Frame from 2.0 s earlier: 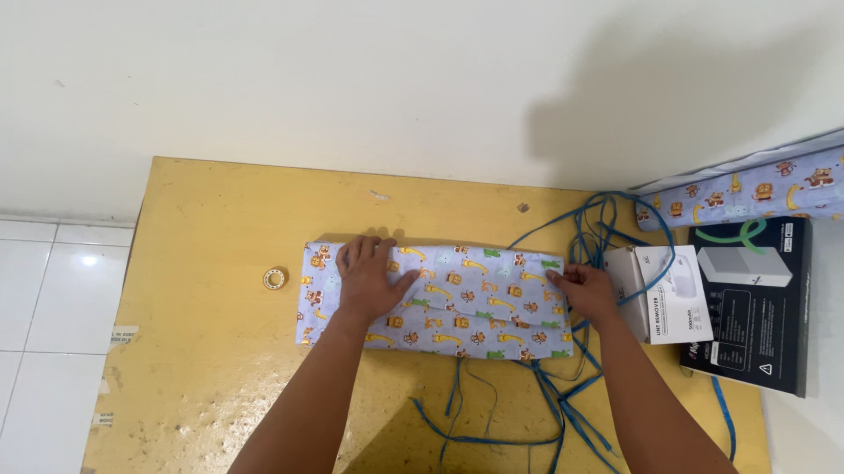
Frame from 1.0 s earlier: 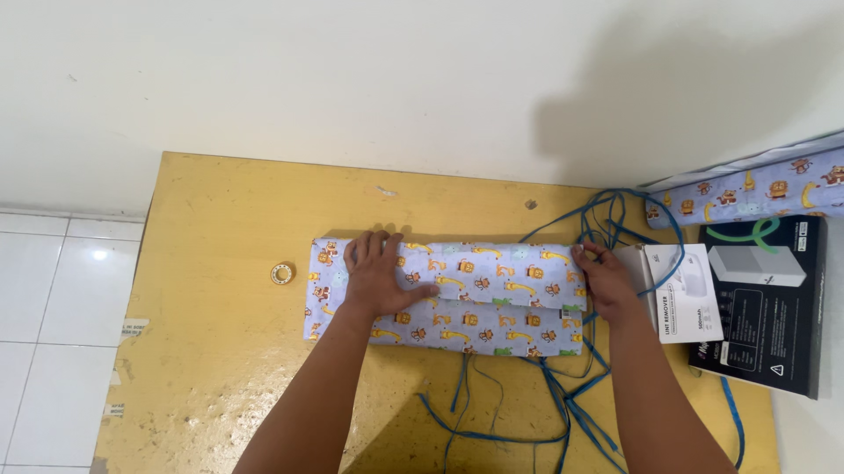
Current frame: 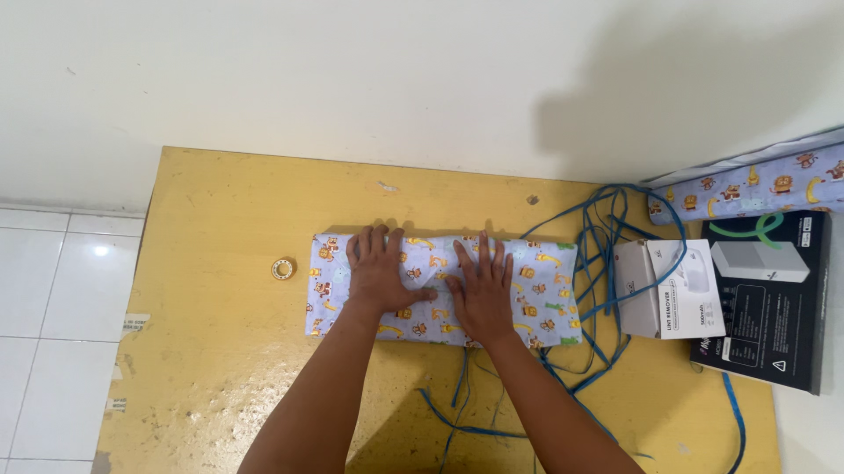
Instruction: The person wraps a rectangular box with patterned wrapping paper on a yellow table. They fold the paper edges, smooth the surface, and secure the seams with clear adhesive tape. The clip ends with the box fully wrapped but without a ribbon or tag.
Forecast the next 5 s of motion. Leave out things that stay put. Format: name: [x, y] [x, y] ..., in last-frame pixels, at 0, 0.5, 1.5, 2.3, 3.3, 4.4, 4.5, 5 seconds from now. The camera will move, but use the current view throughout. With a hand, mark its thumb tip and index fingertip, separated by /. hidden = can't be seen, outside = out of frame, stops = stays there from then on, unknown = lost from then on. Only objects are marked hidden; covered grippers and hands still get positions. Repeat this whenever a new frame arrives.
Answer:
left hand: [435, 299]/[397, 229] [434, 286]/[398, 231] [359, 324]/[340, 292] [348, 348]/[342, 300] [372, 345]/[386, 285] [393, 328]/[404, 277] [395, 329]/[403, 277] [399, 337]/[404, 279]
right hand: [451, 278]/[463, 243] [509, 280]/[533, 248] [397, 314]/[415, 275] [396, 323]/[423, 285] [530, 364]/[536, 338] [559, 342]/[559, 311] [559, 343]/[559, 312] [554, 342]/[558, 320]

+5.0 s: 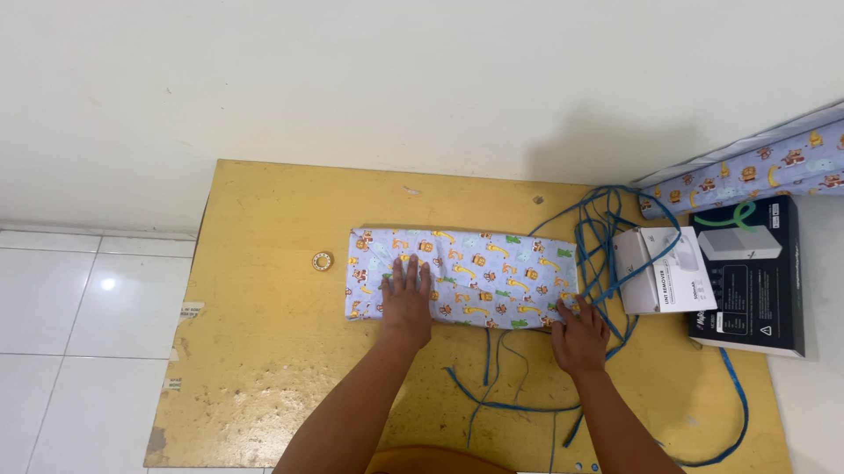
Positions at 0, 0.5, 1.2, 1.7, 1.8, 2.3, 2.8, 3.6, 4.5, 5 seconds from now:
left hand: [420, 316]/[423, 265] [425, 304]/[423, 261] [432, 343]/[424, 265] [434, 334]/[426, 270] [434, 334]/[425, 272] [365, 295]/[356, 285] [378, 306]/[367, 277] [404, 276]/[380, 238] [428, 284]/[440, 258] [424, 286]/[438, 256]
right hand: [557, 322]/[559, 303] [557, 330]/[561, 301] [583, 317]/[576, 304] [590, 323]/[582, 310] [591, 332]/[585, 315] [481, 317]/[485, 297] [420, 322]/[433, 280] [416, 320]/[430, 279] [441, 271]/[445, 237] [502, 271]/[512, 240]

